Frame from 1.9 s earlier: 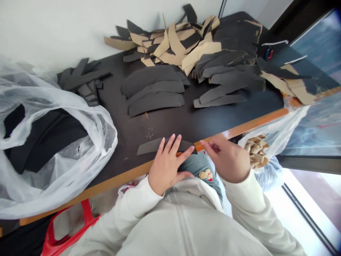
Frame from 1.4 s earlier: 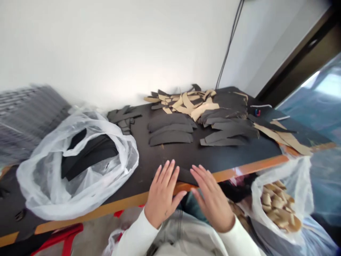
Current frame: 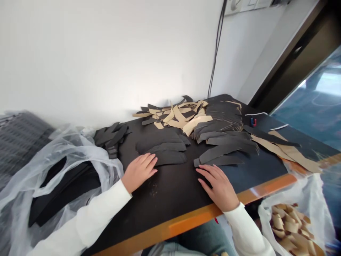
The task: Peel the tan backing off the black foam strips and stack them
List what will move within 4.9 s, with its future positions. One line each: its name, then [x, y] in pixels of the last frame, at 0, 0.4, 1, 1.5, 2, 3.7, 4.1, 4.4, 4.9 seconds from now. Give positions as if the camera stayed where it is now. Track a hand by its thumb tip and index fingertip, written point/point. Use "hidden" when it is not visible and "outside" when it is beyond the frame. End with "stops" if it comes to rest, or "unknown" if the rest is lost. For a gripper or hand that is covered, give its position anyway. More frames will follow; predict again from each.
black foam strip: [164, 158] [164, 158] [171, 185] [174, 194] stops
black foam strip: [218, 161] [220, 160] [219, 160] [209, 172] [200, 200] [172, 182] [218, 201] [201, 229] outside
tan backing paper: hidden hidden hidden hidden hidden [161, 214] [155, 205] [158, 214] [168, 221]
left hand: [153, 166]/[155, 158] [157, 164]/[160, 156] [163, 193]/[169, 182] [178, 215]/[182, 217] [179, 218]/[179, 220] [160, 212]/[161, 221] [127, 204]/[129, 212] [152, 235]/[136, 222] [161, 251]/outside
right hand: [201, 178]/[196, 170] [199, 172]/[196, 163] [197, 167]/[196, 164] [196, 186]/[191, 185] [190, 219]/[182, 217] [167, 218]/[168, 218] [243, 217]/[223, 195] outside outside/[186, 245]

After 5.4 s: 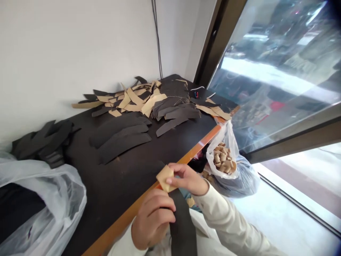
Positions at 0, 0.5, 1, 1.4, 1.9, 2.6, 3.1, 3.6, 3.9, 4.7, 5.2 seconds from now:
black foam strip: [182, 220] [166, 203] [156, 190] [146, 175] [148, 175] [147, 176] [148, 176] [145, 177] [145, 177] [149, 176] [153, 170]
tan backing paper: [166, 178] [224, 154] hidden hidden hidden hidden hidden hidden hidden hidden hidden
right hand: [165, 183]/[168, 183] [228, 147]/[231, 154] [161, 195]/[160, 178] [148, 168]/[148, 159] [146, 170]/[144, 167] [146, 168]/[145, 167] [147, 168]/[145, 167] [147, 169]/[146, 167] [146, 169]/[146, 167] [146, 170]/[144, 168] [163, 159]/[168, 160]

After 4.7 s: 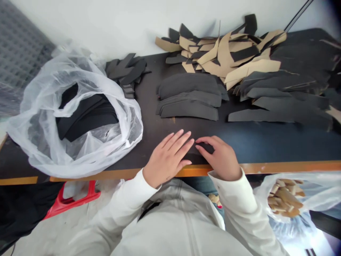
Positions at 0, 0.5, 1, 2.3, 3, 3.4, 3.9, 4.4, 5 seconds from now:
black foam strip: [189, 150] [197, 148] [196, 148] [193, 151] [177, 173] [149, 58] stops
black foam strip: [189, 110] [189, 110] [189, 110] [189, 110] [189, 110] [189, 110] [192, 110] [193, 111] [194, 146]
left hand: [188, 160]/[192, 143] [195, 178]/[197, 145] unknown
right hand: [197, 145]/[195, 142] [226, 149]/[228, 152] [218, 150]/[221, 157] [196, 179]/[203, 158] [234, 161]/[231, 146] [230, 148]/[227, 138] [232, 147]/[226, 139] [228, 148]/[222, 142] [237, 129]/[239, 119]

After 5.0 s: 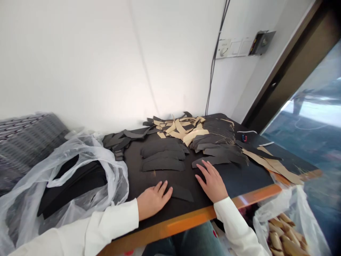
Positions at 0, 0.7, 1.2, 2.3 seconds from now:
black foam strip: [136, 134] [129, 139] [123, 143] [122, 155]
black foam strip: [212, 161] [216, 163] [215, 160] [179, 194]
right hand: [198, 172]/[197, 164] [196, 175]/[196, 166] [200, 171]/[199, 170] [176, 242]/[178, 233]

